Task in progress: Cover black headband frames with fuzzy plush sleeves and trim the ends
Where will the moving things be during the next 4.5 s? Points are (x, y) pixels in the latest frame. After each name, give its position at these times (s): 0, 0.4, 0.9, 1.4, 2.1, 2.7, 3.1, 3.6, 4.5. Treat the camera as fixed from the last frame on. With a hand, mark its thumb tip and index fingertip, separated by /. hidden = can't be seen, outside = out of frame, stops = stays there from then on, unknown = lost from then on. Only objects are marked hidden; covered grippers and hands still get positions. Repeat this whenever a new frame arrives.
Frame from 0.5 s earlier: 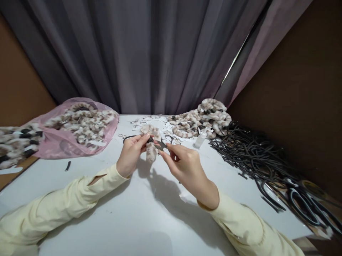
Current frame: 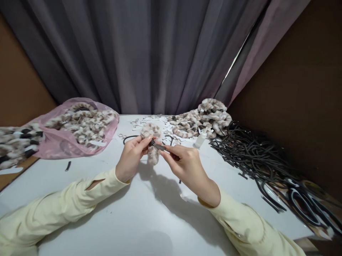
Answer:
spotted fuzzy plush ring: (152, 142) (139, 151) (150, 169) (149, 172) (148, 179) (153, 170) (145, 166) (142, 162) (143, 167)
pink-handled thread snips: (166, 149) (192, 158) (193, 174) (204, 181) stops
black cord strip: (180, 181) (180, 181) (180, 181) (180, 181) (180, 181) (180, 181) (180, 181) (180, 181) (178, 160)
left hand: (154, 135)/(158, 137) (146, 129)/(153, 140) (144, 179)/(157, 171) (146, 181)/(153, 171) (144, 182)/(150, 178) (146, 170)/(146, 157) (137, 159)/(141, 154) (148, 177)/(144, 178) (148, 180)/(143, 181)
right hand: (162, 152)/(160, 151) (185, 159)/(194, 167) (182, 172)/(179, 165) (157, 177)/(154, 172) (153, 179)/(152, 181) (161, 165)/(160, 159) (161, 172)/(156, 162) (165, 181)/(151, 165) (179, 154)/(174, 148)

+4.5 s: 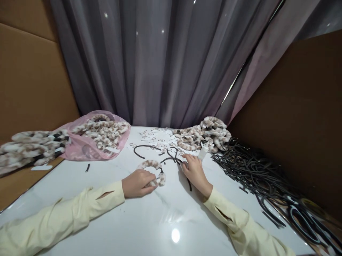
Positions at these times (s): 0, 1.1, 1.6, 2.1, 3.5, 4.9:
black cord strip: (183, 169) (210, 153) (215, 189) hidden (182, 169) (175, 171)
left hand: (156, 186)/(151, 186) (151, 185)/(150, 186) (152, 186)/(151, 185) (158, 192)/(149, 186) (161, 169)/(158, 177) (162, 172)/(160, 176)
right hand: (184, 164)/(179, 158) (211, 156)/(207, 157) (217, 180)/(208, 187) unknown

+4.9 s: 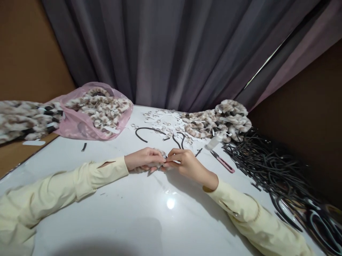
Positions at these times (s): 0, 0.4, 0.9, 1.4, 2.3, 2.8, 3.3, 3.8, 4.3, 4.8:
spotted fuzzy plush ring: (158, 162) (159, 161) (162, 162) (157, 167) (159, 161) (156, 165) (156, 164) (156, 162) (160, 157) (168, 172)
black cord strip: (181, 161) (178, 159) (179, 164) (181, 163) (184, 158) (192, 155) (190, 154) (174, 157) (163, 168) (174, 190)
left hand: (166, 160)/(164, 164) (166, 166)/(160, 162) (165, 171)/(159, 169) (160, 182)/(166, 186) (166, 156)/(164, 156) (169, 155)/(162, 161) (163, 156)/(164, 155) (163, 154)/(164, 153) (160, 156)/(161, 160) (160, 175)/(165, 184)
right hand: (166, 163)/(162, 165) (165, 162)/(164, 163) (168, 167)/(167, 169) (174, 171)/(169, 173) (170, 162)/(165, 156) (170, 162)/(163, 161) (174, 158)/(169, 161) (163, 161)/(160, 165) (167, 168)/(170, 178) (175, 165)/(179, 172)

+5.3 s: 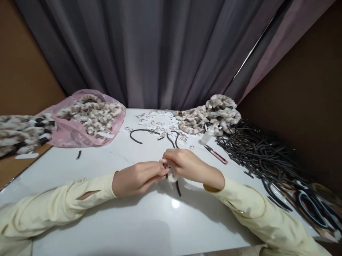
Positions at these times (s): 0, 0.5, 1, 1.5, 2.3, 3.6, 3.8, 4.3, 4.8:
spotted fuzzy plush ring: (165, 171) (147, 165) (155, 150) (156, 154) (164, 172) (158, 166) (158, 165) (151, 155) (148, 154)
black cord strip: (176, 182) (158, 155) (159, 160) (164, 163) (167, 180) (160, 160) (159, 160) (163, 153) (153, 149)
left hand: (161, 177)/(167, 177) (156, 152)/(155, 154) (153, 157)/(154, 156) (154, 159)/(154, 165) (154, 170)/(157, 177) (153, 168)/(160, 167) (155, 165)/(156, 168) (156, 147)/(149, 153) (152, 142)/(147, 150)
right hand: (165, 160)/(168, 165) (163, 162)/(156, 154) (163, 160)/(168, 171) (182, 173)/(174, 175) (163, 160)/(170, 169) (159, 166)/(162, 168) (159, 164)/(161, 166) (161, 166)/(153, 161) (151, 168)/(149, 153)

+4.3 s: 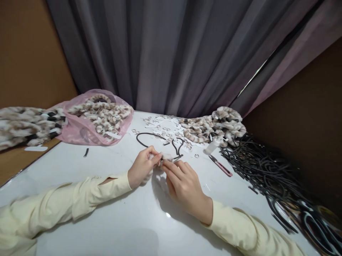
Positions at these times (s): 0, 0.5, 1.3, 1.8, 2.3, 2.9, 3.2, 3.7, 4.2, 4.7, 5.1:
spotted fuzzy plush ring: (159, 161) (157, 160) (162, 168) (165, 168) (168, 172) (169, 147) (174, 145) (176, 150) (169, 161) (166, 162) (166, 153)
black cord strip: (171, 159) (162, 155) (164, 167) (164, 168) (166, 171) (174, 140) (178, 140) (181, 154) (178, 148) (176, 146) (171, 139)
left hand: (165, 153)/(157, 159) (162, 148)/(156, 155) (162, 161)/(161, 167) (166, 161)/(165, 161) (167, 164)/(165, 169) (173, 136)/(171, 136) (180, 132)/(175, 137) (176, 140)/(177, 142) (180, 142)/(176, 145) (178, 145)/(173, 147) (171, 136)/(166, 138)
right hand: (169, 173)/(161, 167) (159, 174)/(156, 158) (183, 173)/(177, 178) (169, 163)/(169, 168) (166, 161)/(169, 167) unknown

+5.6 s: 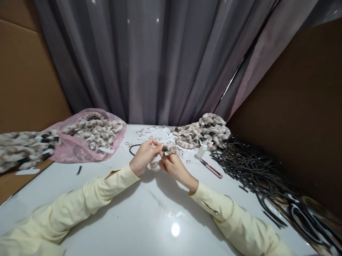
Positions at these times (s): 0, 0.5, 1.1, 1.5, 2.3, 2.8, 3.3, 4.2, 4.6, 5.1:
spotted fuzzy plush ring: (161, 156) (166, 155) (159, 164) (160, 163) (159, 174) (159, 179) (156, 198) (159, 197) (159, 196) (160, 194)
black cord strip: (165, 149) (166, 152) (164, 156) (163, 158) (167, 156) (164, 159) (160, 173) stops
left hand: (165, 144)/(160, 147) (169, 145)/(163, 149) (164, 149)/(163, 153) (164, 150)/(164, 156) (168, 152)/(164, 155) (167, 155)/(161, 158) (160, 171)/(156, 175) (159, 172)/(155, 175) (159, 171)/(155, 175) (159, 173)/(158, 168)
right hand: (160, 153)/(159, 162) (164, 154)/(166, 163) (159, 159)/(163, 167) (173, 170)/(171, 173) (169, 152)/(166, 151) (163, 164)/(166, 166) (158, 178)/(160, 179) (161, 176)/(162, 181) (164, 176)/(159, 173) (167, 175)/(159, 174)

